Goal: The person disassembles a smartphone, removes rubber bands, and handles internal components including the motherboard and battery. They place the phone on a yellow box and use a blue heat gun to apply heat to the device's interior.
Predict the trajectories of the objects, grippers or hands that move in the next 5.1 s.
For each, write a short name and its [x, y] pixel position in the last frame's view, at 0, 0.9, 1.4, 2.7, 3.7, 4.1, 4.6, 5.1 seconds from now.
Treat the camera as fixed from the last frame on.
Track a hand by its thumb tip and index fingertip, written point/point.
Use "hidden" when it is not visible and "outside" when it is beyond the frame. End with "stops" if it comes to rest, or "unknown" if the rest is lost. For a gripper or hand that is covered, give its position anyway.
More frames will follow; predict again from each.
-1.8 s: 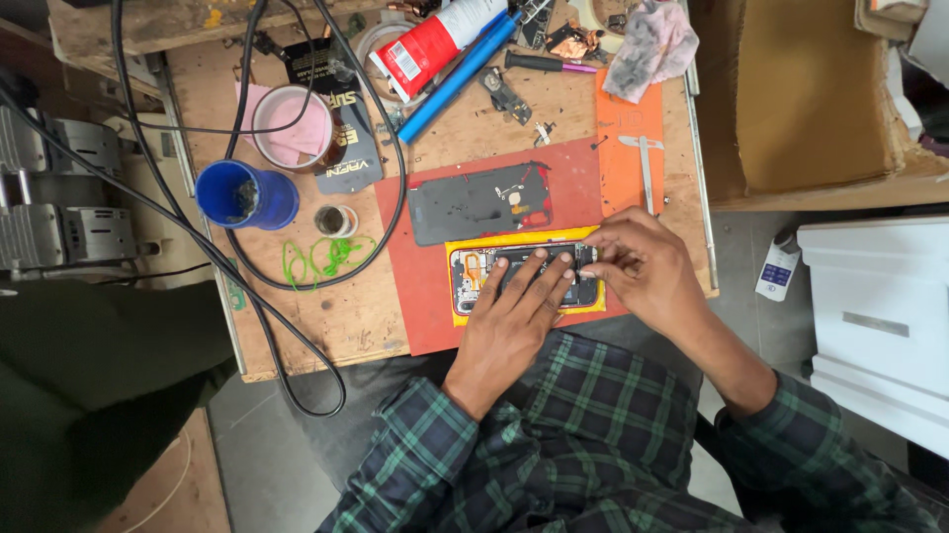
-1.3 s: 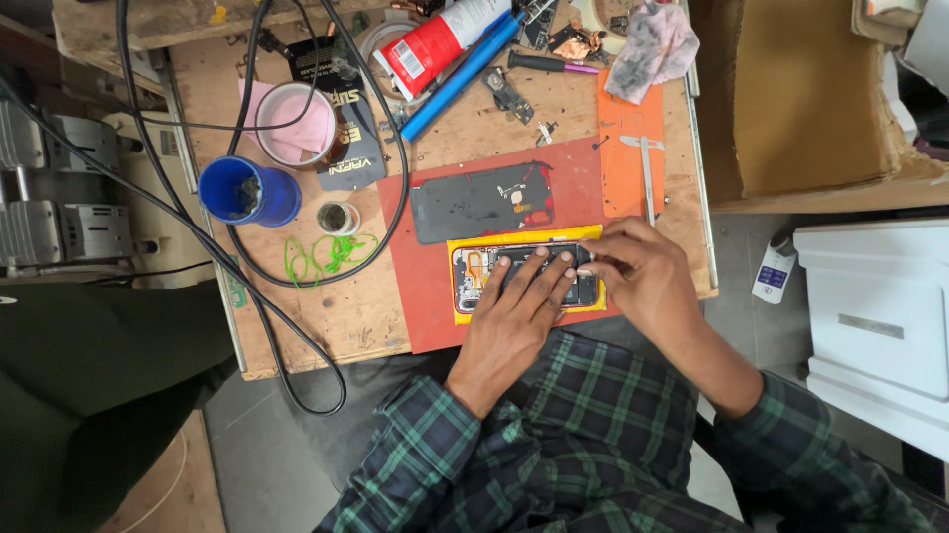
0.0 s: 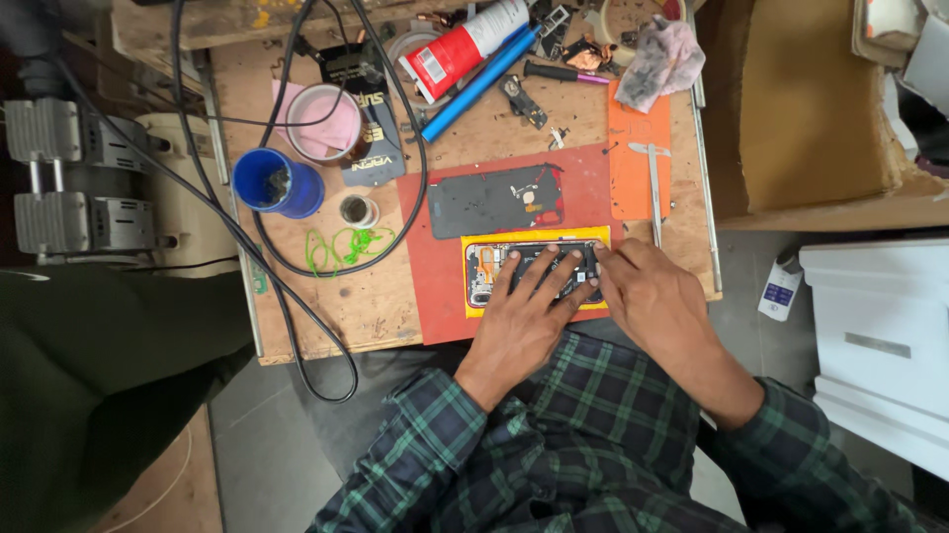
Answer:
blue electric screwdriver: [479, 83] [479, 83] [479, 83] [546, 55] [559, 134] [588, 177] [590, 184] [586, 190]
small black phone speaker module: [592, 272] [523, 291] stops
left hand: [560, 316]/[589, 283] [533, 318]/[523, 244] [507, 326]/[497, 244] [498, 324]/[493, 245] [472, 275]/[447, 252] [452, 267]/[446, 253] [453, 272]/[450, 261] [475, 285]/[448, 259]
right hand: [602, 271]/[598, 247] [598, 274]/[595, 247] [573, 281]/[566, 253] [505, 81]/[520, 41] [529, 159]/[562, 91] [560, 207]/[596, 139] [559, 212]/[594, 143] [558, 220]/[594, 150]

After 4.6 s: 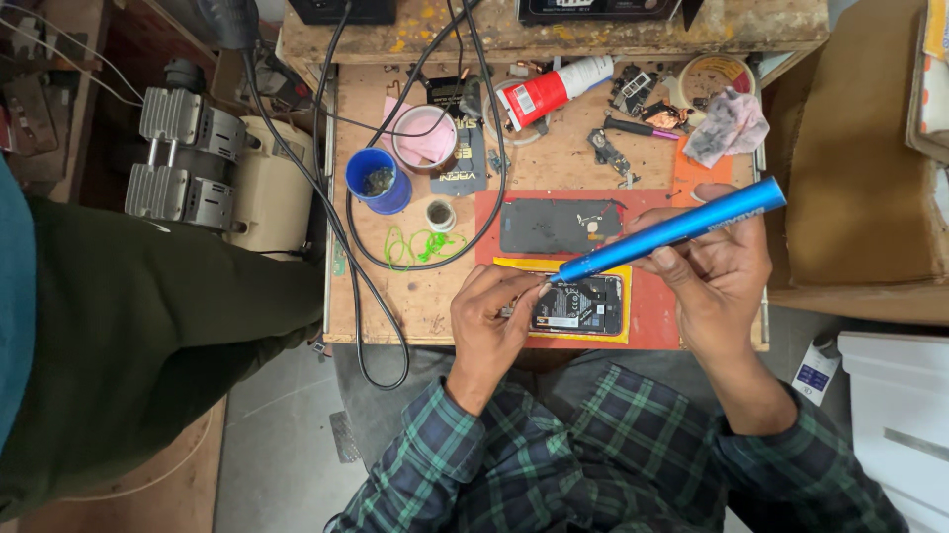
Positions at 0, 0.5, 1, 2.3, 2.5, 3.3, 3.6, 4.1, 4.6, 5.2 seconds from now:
blue electric screwdriver: [670, 231] [667, 236] [751, 249] [733, 262] [734, 262] [720, 269] [691, 285] [695, 278] [691, 284] [704, 208]
left hand: [540, 288]/[539, 276] [559, 302]/[540, 274] [558, 308]/[550, 263] [607, 347]/[622, 306] [606, 350]/[621, 306] [609, 350]/[624, 307] [610, 350]/[623, 307] [609, 350]/[621, 306] [609, 349]/[620, 306] [595, 326]/[590, 279]
right hand: [655, 246]/[697, 191] [654, 253]/[698, 197] [737, 263]/[876, 198] [712, 273]/[808, 235] [713, 274]/[807, 236] [699, 281]/[788, 242] [676, 298]/[738, 269] [679, 293]/[744, 261] [673, 296]/[736, 266] [696, 221]/[815, 177]

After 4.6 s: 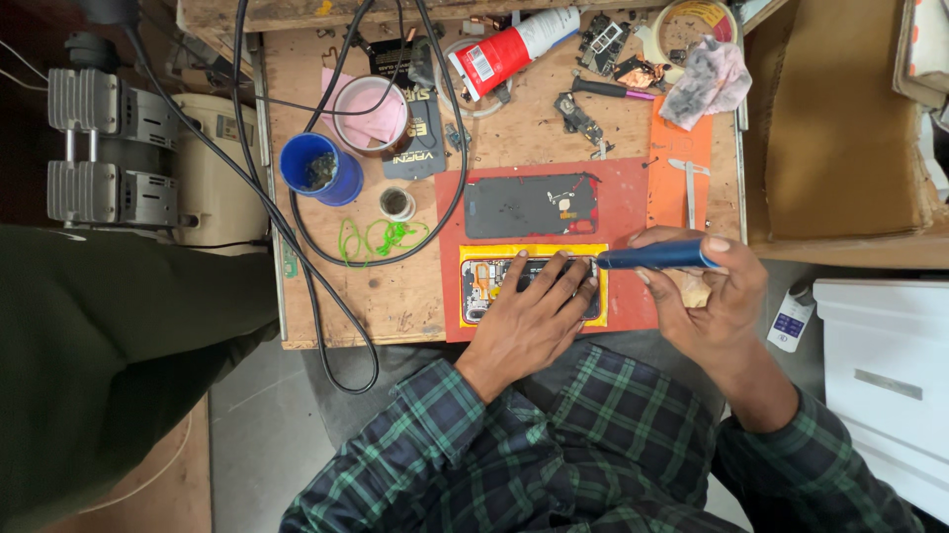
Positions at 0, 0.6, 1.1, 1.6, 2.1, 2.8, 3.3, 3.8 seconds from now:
blue electric screwdriver: [660, 256] [674, 168] [621, 175] [653, 184] [661, 187] [663, 191] stops
left hand: [581, 324]/[590, 279] [564, 303]/[556, 253] [526, 259]/[506, 220] [530, 237]/[528, 224] [533, 243]/[530, 233] [535, 245]/[533, 237] [540, 247]/[536, 237] [545, 251]/[541, 238]
right hand: [642, 269]/[707, 237] [665, 183]/[793, 128] [613, 187]/[706, 132] [646, 197]/[763, 136] [652, 204]/[773, 146] [650, 209]/[765, 144] [652, 211]/[765, 144] [645, 212]/[757, 150]

